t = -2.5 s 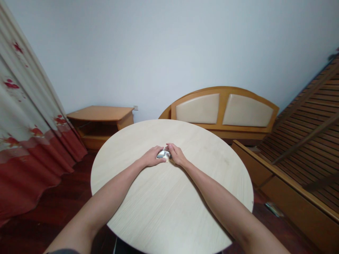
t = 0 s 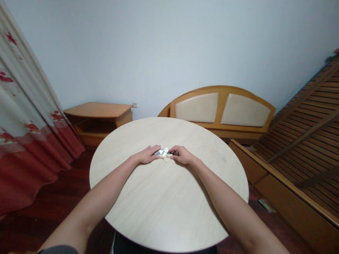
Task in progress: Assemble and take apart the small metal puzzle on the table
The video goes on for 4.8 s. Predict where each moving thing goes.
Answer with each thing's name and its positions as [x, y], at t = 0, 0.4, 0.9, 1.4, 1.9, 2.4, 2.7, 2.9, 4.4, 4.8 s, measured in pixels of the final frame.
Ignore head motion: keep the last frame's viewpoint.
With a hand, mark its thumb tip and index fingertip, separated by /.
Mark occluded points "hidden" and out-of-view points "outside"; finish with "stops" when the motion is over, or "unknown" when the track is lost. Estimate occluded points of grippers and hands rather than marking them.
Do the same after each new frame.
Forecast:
pile of small shiny metal pieces: [164, 153] [163, 153] [164, 154] [163, 152] [165, 152] [165, 152] [164, 152] [166, 152] [130, 140] [130, 140]
left hand: [160, 157]/[162, 149] [162, 156]/[164, 149] [166, 160]/[167, 150] [166, 157]/[167, 150] [164, 157]/[165, 149] [165, 160]/[166, 150] [168, 162]/[166, 148] [173, 160]/[172, 150] [165, 152]/[161, 157] [166, 151]/[161, 155]
right hand: [171, 158]/[167, 154] [166, 156]/[163, 154] [165, 162]/[165, 150] [164, 157]/[162, 150] [172, 156]/[170, 152] [170, 153]/[168, 148] [172, 153]/[168, 147] [176, 151]/[172, 146] [169, 151]/[173, 157] [170, 151]/[173, 157]

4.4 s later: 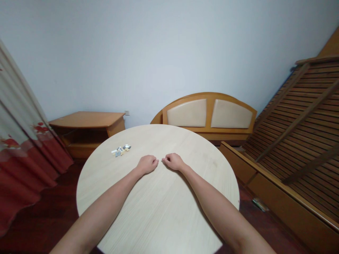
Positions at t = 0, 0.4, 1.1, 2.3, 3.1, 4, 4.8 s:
pile of small shiny metal pieces: [121, 150] [121, 150] [138, 145] [160, 148] stops
small pale gold puzzle piece: hidden hidden hidden hidden [157, 152] [158, 159] [158, 157]
left hand: [158, 160]/[154, 166] [158, 160]/[154, 164] [144, 146]/[145, 144] [154, 152]/[153, 147] [155, 155]/[156, 154] [160, 161]/[158, 160] [159, 159]/[159, 157]

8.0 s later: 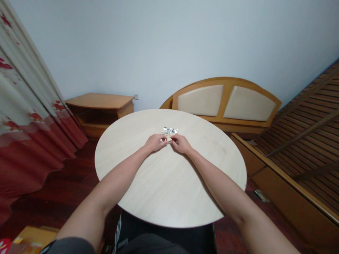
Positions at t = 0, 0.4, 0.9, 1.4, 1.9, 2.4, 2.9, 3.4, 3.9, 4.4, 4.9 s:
small pale gold puzzle piece: [168, 140] [168, 139] [168, 139] [167, 139] [163, 140] [158, 138] [157, 138] [157, 138] [157, 137] [160, 138] [162, 139]
small silver puzzle piece: hidden hidden hidden hidden hidden hidden hidden hidden [174, 136] [170, 141] [166, 139]
left hand: [169, 142]/[167, 141] [167, 140]/[167, 140] [166, 142]/[166, 141] [166, 141]/[166, 141] [161, 142]/[161, 142] [158, 140]/[157, 139] [157, 140]/[156, 140] [156, 140]/[155, 138] [154, 134]/[153, 132] [160, 138]/[162, 138] [164, 139]/[164, 142]
right hand: [170, 141]/[168, 140] [170, 141]/[168, 140] [171, 141]/[167, 139] [170, 141]/[168, 140] [171, 141]/[168, 138] [169, 142]/[166, 137] [178, 138]/[176, 131] [176, 138]/[173, 137] [174, 138]/[173, 137] [170, 141]/[170, 142] [166, 141]/[165, 141]

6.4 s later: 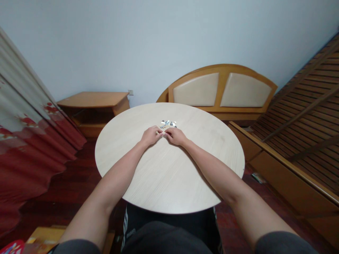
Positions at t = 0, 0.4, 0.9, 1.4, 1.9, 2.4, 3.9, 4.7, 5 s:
small silver puzzle piece: [165, 133] [165, 134] [165, 134] [165, 134] [165, 134] [165, 134] [165, 134] [175, 130] [175, 130]
left hand: [163, 134]/[162, 134] [163, 134]/[162, 134] [164, 134]/[162, 135] [164, 134]/[162, 135] [165, 135]/[163, 136] [164, 135]/[163, 135] [156, 133]/[154, 133] [164, 138]/[165, 139] [161, 137]/[162, 137]
right hand: [165, 134]/[164, 136] [165, 134]/[164, 135] [165, 134]/[165, 137] [165, 134]/[165, 137] [164, 134]/[165, 138] [164, 134]/[164, 137] [165, 134]/[163, 135] [176, 130]/[172, 130] [177, 131]/[173, 130]

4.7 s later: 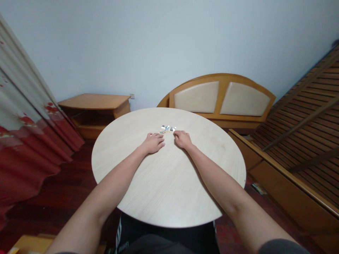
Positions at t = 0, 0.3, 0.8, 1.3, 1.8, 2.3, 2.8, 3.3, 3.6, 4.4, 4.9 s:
small silver puzzle piece: [175, 135] [175, 136] [177, 136] [174, 136] [173, 136] [174, 137] [172, 137] [168, 138] stops
left hand: [164, 144]/[165, 144] [160, 142]/[161, 143] [158, 140]/[161, 137] [159, 140]/[161, 142] [159, 140]/[161, 138] [156, 140]/[159, 138] [159, 141]/[161, 136] [165, 139]/[165, 139] stops
right hand: [176, 136]/[172, 135] [177, 136]/[173, 136] [180, 137]/[175, 136] [176, 138]/[172, 135] [177, 139]/[171, 137] [177, 139]/[171, 137] [175, 140]/[170, 137] [165, 139]/[165, 137] [165, 140]/[165, 137] [166, 140]/[167, 140] [165, 139]/[167, 140]

